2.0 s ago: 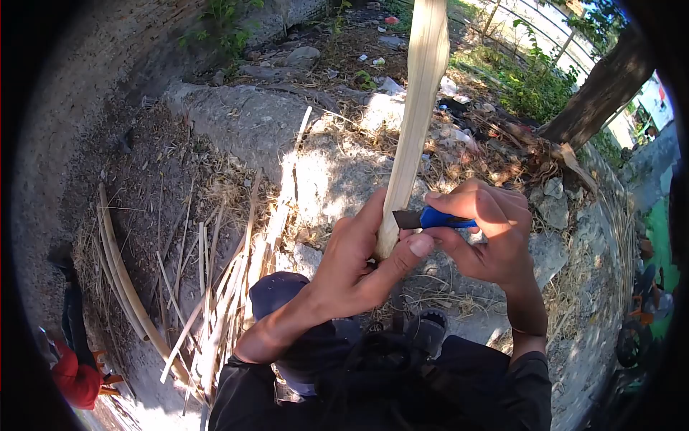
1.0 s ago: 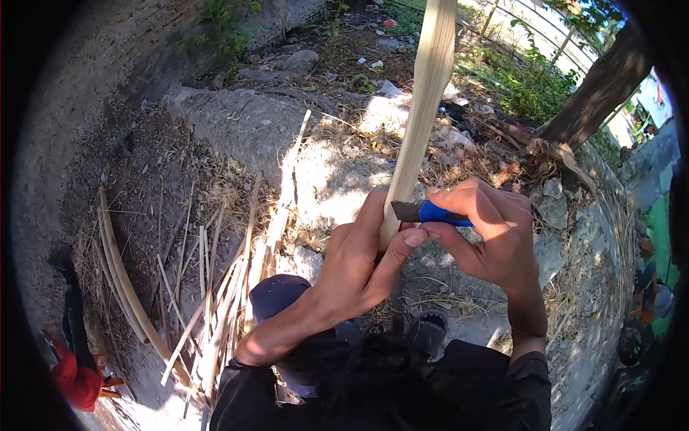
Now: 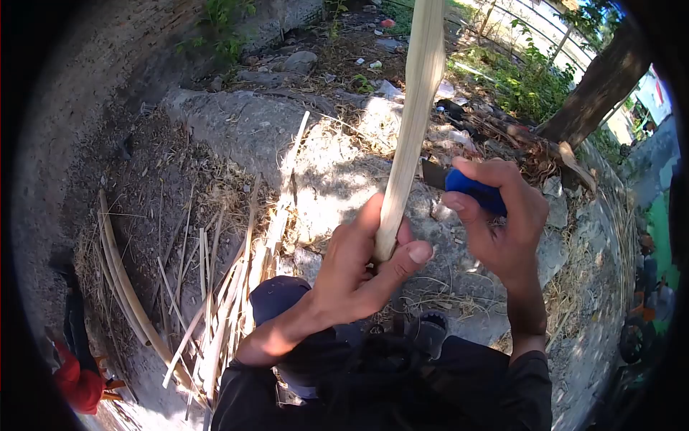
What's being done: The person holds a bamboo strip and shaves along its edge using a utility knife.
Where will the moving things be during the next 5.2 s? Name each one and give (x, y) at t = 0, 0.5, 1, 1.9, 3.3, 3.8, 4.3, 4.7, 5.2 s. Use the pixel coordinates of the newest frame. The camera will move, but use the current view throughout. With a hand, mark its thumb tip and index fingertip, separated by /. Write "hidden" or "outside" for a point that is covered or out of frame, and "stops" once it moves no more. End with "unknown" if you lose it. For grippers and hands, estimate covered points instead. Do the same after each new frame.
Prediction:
carved bamboo strip: (417, 113) (412, 111) (437, 113) (453, 113) (449, 110) (450, 110) (461, 109) (467, 107) (472, 107)
blue utility knife: (468, 187) (428, 221) (420, 230) (447, 206) (449, 201) (445, 207) (474, 182) (467, 187) (468, 188)
left hand: (424, 243)/(407, 230) (414, 248)/(378, 243) (430, 261)/(428, 251) (431, 262)/(386, 267) (430, 257)/(378, 263) (429, 256)/(383, 263) (430, 254)/(384, 265) (432, 252)/(389, 263) (433, 251)/(391, 264)
right hand: (439, 200)/(462, 168) (414, 240)/(422, 204) (411, 246)/(414, 210) (427, 220)/(444, 184) (429, 217)/(445, 177) (428, 221)/(444, 187) (451, 196)/(472, 160) (451, 201)/(468, 171) (449, 202)/(469, 165)

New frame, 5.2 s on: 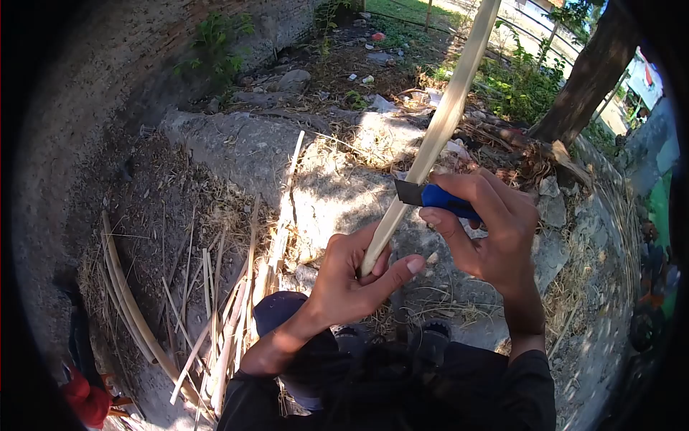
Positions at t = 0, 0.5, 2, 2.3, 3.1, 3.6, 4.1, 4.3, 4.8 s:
carved bamboo strip: (445, 121) (445, 121) (445, 116) (445, 115) (458, 113) (457, 111) (454, 109) (453, 111) (474, 116)
blue utility knife: (441, 199) (449, 196) (452, 191) (457, 186) (466, 181) (463, 186) (473, 176) (473, 176) (490, 177)
left hand: (416, 260)/(377, 274) (416, 263)/(375, 279) (383, 235)/(386, 259) (381, 232)/(385, 254) (383, 231)/(375, 272) (385, 237)/(382, 272) (386, 237)/(387, 264) (388, 238)/(395, 243) (392, 233)/(384, 251)
right hand: (425, 213)/(441, 178) (425, 213)/(443, 179) (434, 207)/(453, 174) (436, 197)/(454, 166) (446, 190)/(466, 162) (443, 196)/(463, 165) (451, 189)/(472, 156) (453, 193)/(474, 152) (467, 190)/(487, 157)

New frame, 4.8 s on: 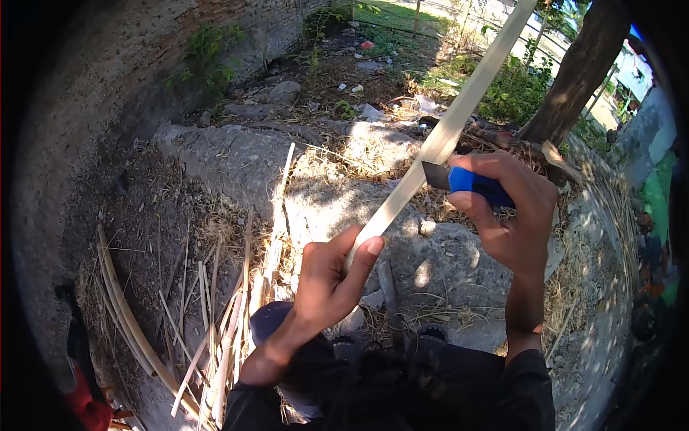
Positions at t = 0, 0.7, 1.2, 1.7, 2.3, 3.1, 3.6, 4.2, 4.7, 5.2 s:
carved bamboo strip: (452, 123) (457, 127) (449, 126) (439, 131) (400, 131) (410, 136) (413, 130) (406, 122) (405, 118) (413, 113)
blue utility knife: (467, 182) (481, 171) (481, 170) (471, 181) (436, 195) (408, 222) (400, 230) (385, 232) (393, 228) (387, 231)
left hand: (376, 240)/(370, 258) (379, 235)/(360, 253) (382, 237)/(367, 253) (387, 237)/(374, 242) (368, 237)/(392, 224) (386, 256)/(359, 242) (377, 247)/(349, 243) (364, 240)/(339, 239) (365, 235)/(344, 236) (359, 235)/(334, 241)
right hand: (445, 196)/(464, 163) (431, 176)/(430, 170) (438, 171)/(436, 169) (420, 181)/(421, 178) (392, 203)/(386, 194) (381, 223)/(390, 213) (369, 228)/(379, 221) (362, 226)/(365, 223) (368, 223)/(371, 216) (363, 225)/(367, 217)

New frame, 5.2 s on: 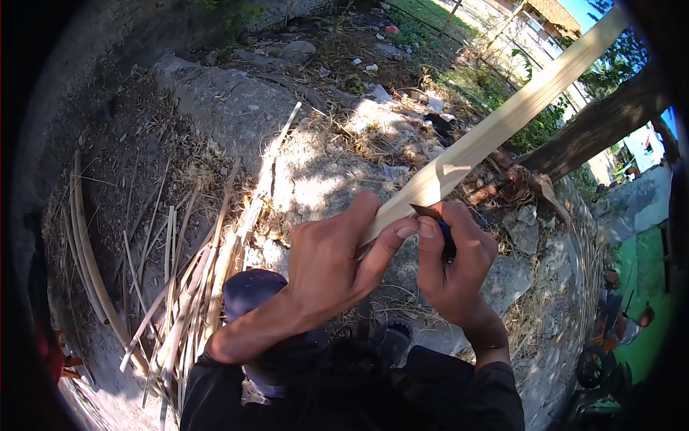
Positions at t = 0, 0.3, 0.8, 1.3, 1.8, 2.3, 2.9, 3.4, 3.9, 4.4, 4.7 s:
carved bamboo strip: (504, 121) (504, 119) (506, 118) (506, 115) (510, 117) (506, 113) (504, 110) (500, 110) (496, 109) (484, 106) (437, 78)
blue utility knife: (445, 231) (444, 227) (448, 223) (441, 223) (452, 223) (451, 222) (443, 225) (441, 226) (436, 228) (430, 227) (465, 191)
left hand: (407, 227)/(373, 225) (403, 224)/(373, 222) (408, 220)/(374, 223) (402, 219)/(378, 217) (401, 222)/(377, 220) (409, 224)/(379, 221) (408, 224)/(369, 224) (407, 223)/(369, 222) (404, 221)/(376, 212) (418, 239)/(392, 210) (364, 166)/(375, 210)
right hand: (419, 217)/(424, 210) (417, 216)/(419, 208) (421, 210)/(425, 205) (415, 213)/(414, 211) (422, 209)/(425, 200) (423, 209)/(427, 200) (418, 213)/(413, 205) (414, 211)/(414, 211) (411, 213)/(411, 214) (406, 233)/(407, 235) (479, 166)/(456, 174)

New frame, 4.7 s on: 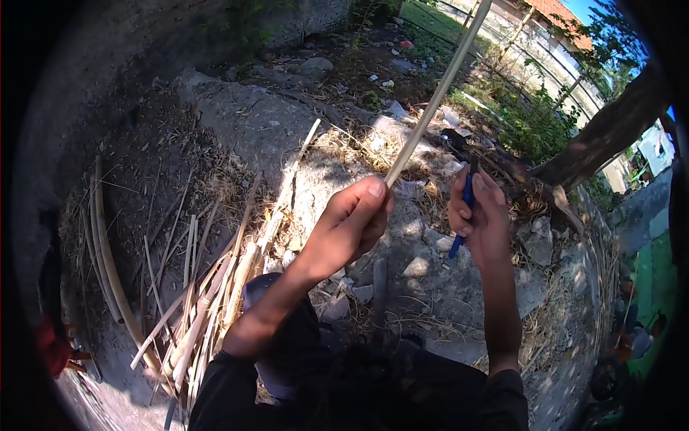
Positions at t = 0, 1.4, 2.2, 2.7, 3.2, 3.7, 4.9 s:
carved bamboo strip: (436, 99) (425, 73) (472, 75) (478, 80) (425, 68) (404, 56) (348, 29)
blue utility knife: (467, 199) (447, 125) (481, 117) (498, 121) (447, 127) (459, 167) (462, 233)
left hand: (375, 177)/(386, 216) (386, 140)/(391, 179) (417, 172)/(413, 207) (414, 193)/(413, 191) (406, 153)/(412, 179) (363, 129)/(375, 173) (372, 127)/(369, 158)
right hand: (479, 176)/(458, 184) (433, 99)/(420, 98) (460, 93)/(457, 87) (479, 95)/(478, 86) (421, 112)/(421, 99) (443, 150)/(438, 155) (451, 224)/(448, 226)

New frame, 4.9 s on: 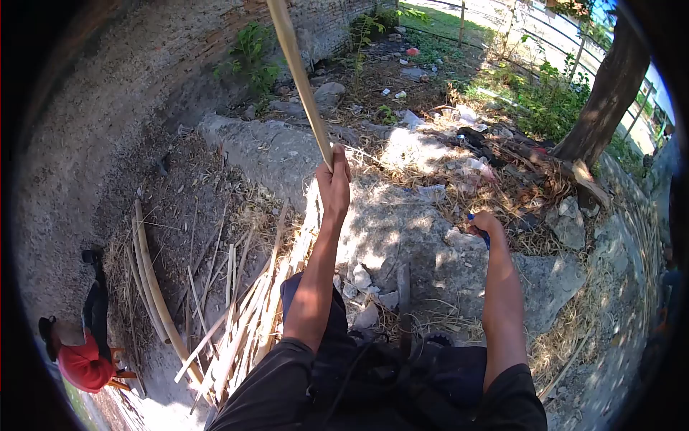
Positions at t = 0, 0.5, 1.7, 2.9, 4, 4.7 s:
carved bamboo strip: (297, 70) (278, 317) (279, 74) (213, 84) (246, 63) (289, 27)
left hand: (338, 145)/(345, 172) (310, 159)/(323, 179) (293, 149)/(309, 163) (265, 157)/(281, 172) (271, 154)/(290, 172) (299, 155)/(316, 182)

